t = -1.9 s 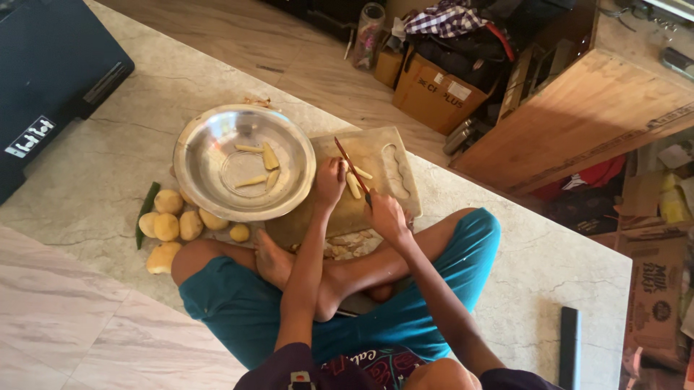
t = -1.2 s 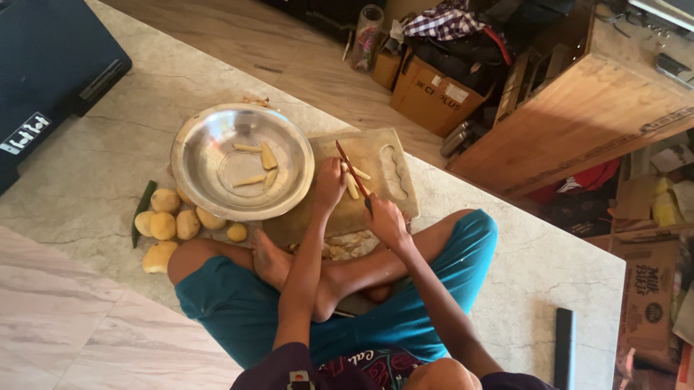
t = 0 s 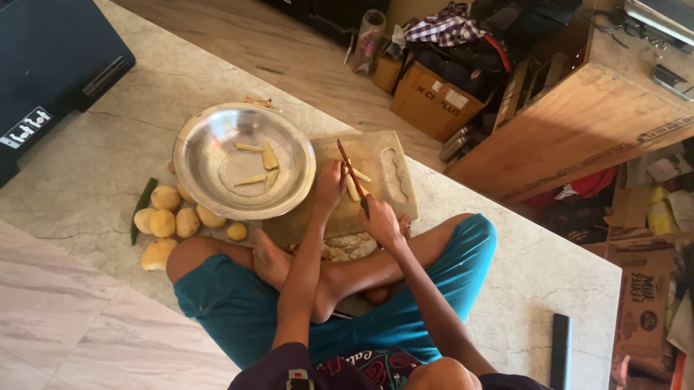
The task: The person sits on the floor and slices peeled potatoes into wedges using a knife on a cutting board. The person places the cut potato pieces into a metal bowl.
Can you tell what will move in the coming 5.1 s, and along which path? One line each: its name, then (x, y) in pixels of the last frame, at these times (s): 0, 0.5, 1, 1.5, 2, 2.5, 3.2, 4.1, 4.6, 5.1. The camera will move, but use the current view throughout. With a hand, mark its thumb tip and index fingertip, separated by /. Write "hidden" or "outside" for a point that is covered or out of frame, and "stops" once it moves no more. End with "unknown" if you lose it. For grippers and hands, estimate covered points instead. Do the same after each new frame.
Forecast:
red and black knife: (356, 181) (353, 179) (351, 180) (352, 183) (351, 182) (349, 178) (349, 184) (341, 179) stops
right hand: (361, 208)/(367, 204) (358, 206)/(364, 202) (358, 207)/(364, 201) (353, 214)/(366, 200) (353, 208)/(363, 197) (350, 201)/(360, 194) (351, 211)/(361, 201) (342, 203)/(351, 194) stops

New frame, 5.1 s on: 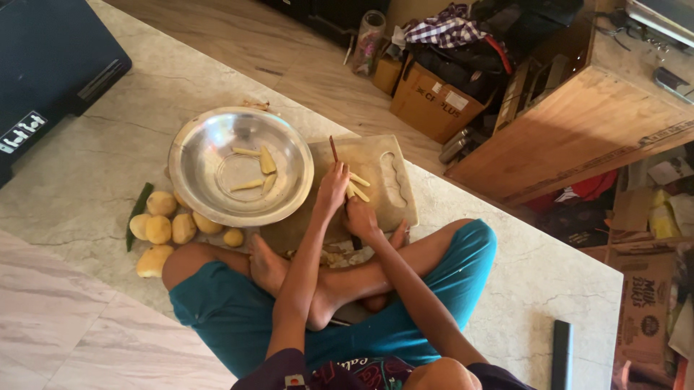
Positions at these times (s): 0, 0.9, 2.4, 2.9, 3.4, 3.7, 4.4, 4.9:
red and black knife: (342, 184) (341, 185) (405, 173) (392, 172) (383, 169) (381, 166) stops
bunch of cut potato wedges: (354, 185) (352, 183) (349, 196) (343, 198) (342, 195) (344, 189) (347, 186) (344, 175)
left hand: (350, 174)/(348, 168) (348, 169)/(346, 160) (343, 191)/(342, 182) (323, 196)/(340, 181) (333, 208)/(354, 191) (345, 199)/(346, 182) (344, 190)/(346, 180) (346, 180)/(342, 171)
right hand: (341, 207)/(351, 202) (343, 207)/(348, 199) (392, 183)/(399, 191) (380, 180)/(384, 189) (369, 172)/(377, 181) stops

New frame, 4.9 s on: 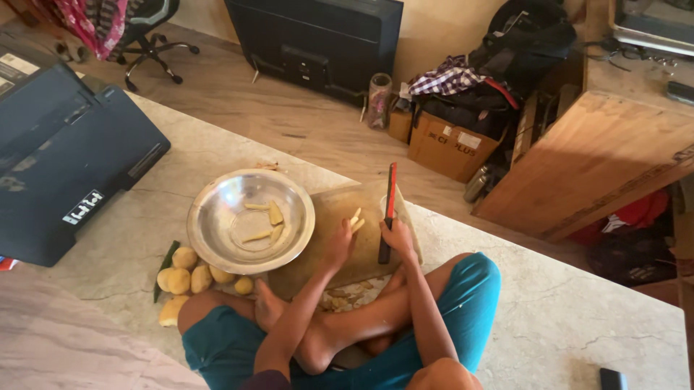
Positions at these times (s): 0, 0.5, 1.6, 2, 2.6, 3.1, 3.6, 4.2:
bunch of cut potato wedges: (354, 222) (347, 214) (274, 232) stops
left hand: (357, 227)/(352, 219) (357, 210)/(354, 211) (227, 228)/(222, 223) (268, 236)/(265, 229) (221, 281)/(209, 271) (240, 269)/(230, 250) (248, 267)/(238, 246) (254, 276)/(248, 248)
right hand: (377, 214)/(387, 223) (377, 217)/(388, 223) (385, 228)/(398, 230) (383, 227)/(395, 227) (385, 227)/(398, 228) (374, 225)/(387, 226) stops

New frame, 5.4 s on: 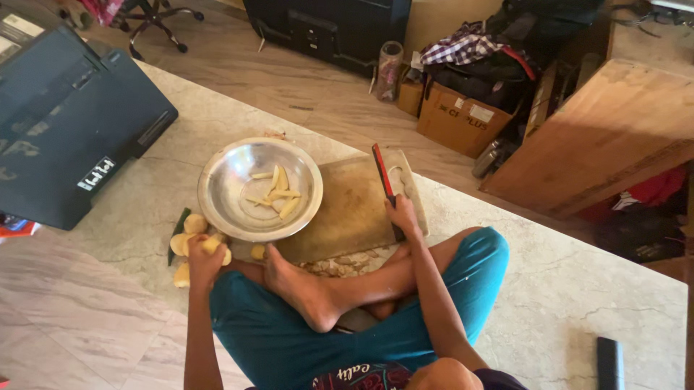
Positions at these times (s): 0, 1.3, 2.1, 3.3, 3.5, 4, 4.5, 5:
red and black knife: (387, 187) (384, 199) (389, 197) (372, 195) (372, 196) (373, 195) (378, 197) (372, 202)
large peeled potato: (214, 249) (364, 195) (360, 203) (359, 194) (358, 194) (359, 193) (362, 200) (363, 203)
left hand: (226, 241)/(210, 232) (352, 176)/(358, 167) (355, 175)/(366, 185) (372, 180)/(363, 180) (374, 181)/(362, 179) (376, 182)/(363, 180) (353, 177)/(360, 178) (354, 183)/(361, 182)
right hand: (380, 193)/(392, 196) (381, 221)/(389, 219) (384, 218)/(391, 216) (376, 222)/(384, 219) (376, 222)/(383, 220) (377, 223)/(384, 220) (381, 223)/(387, 219) (378, 231)/(384, 224)

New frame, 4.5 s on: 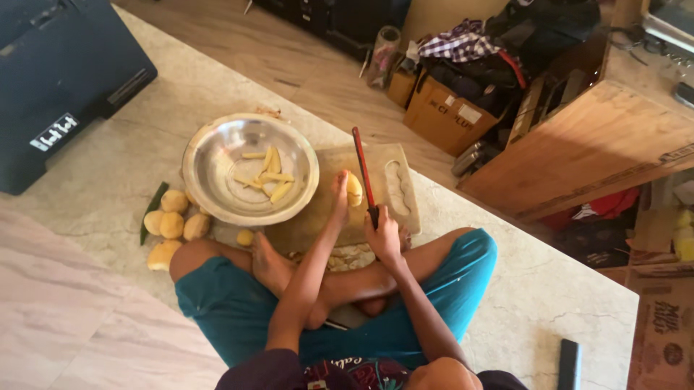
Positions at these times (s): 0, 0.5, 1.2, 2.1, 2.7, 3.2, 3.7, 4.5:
red and black knife: (368, 187) (362, 192) (357, 193) (357, 190) (357, 189) (355, 189) (355, 189) (342, 195)
left hand: (345, 165)/(351, 166) (346, 172)/(352, 171) (366, 178)/(354, 170) (365, 177)/(359, 174) (365, 176)/(360, 173) (362, 175)/(360, 175) (363, 175)/(359, 171) (352, 163)/(345, 184)
right hand: (368, 214)/(374, 211) (364, 223)/(371, 215) (361, 220)/(367, 215) (360, 219)/(367, 215) (360, 218)/(366, 216) (359, 218)/(366, 218) (358, 219)/(364, 217) (353, 223)/(356, 214)

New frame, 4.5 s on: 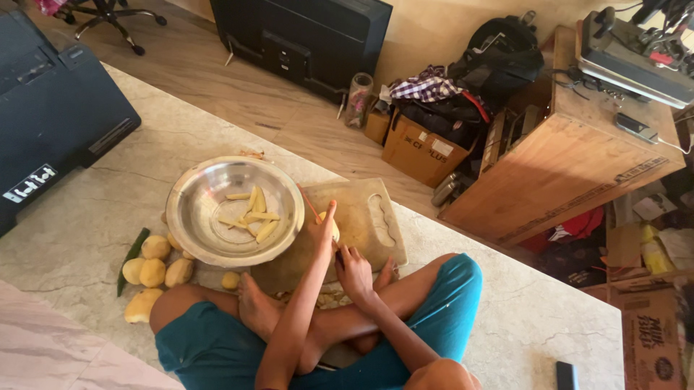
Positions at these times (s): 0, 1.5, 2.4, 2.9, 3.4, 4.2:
red and black knife: (326, 231) (311, 235) (314, 232) (315, 229) (338, 245) (341, 234)
left hand: (334, 200)/(328, 220) (304, 202)/(323, 197) (317, 200)/(321, 201) (315, 203)/(316, 202) (342, 202)/(337, 211) (343, 206)/(328, 193)

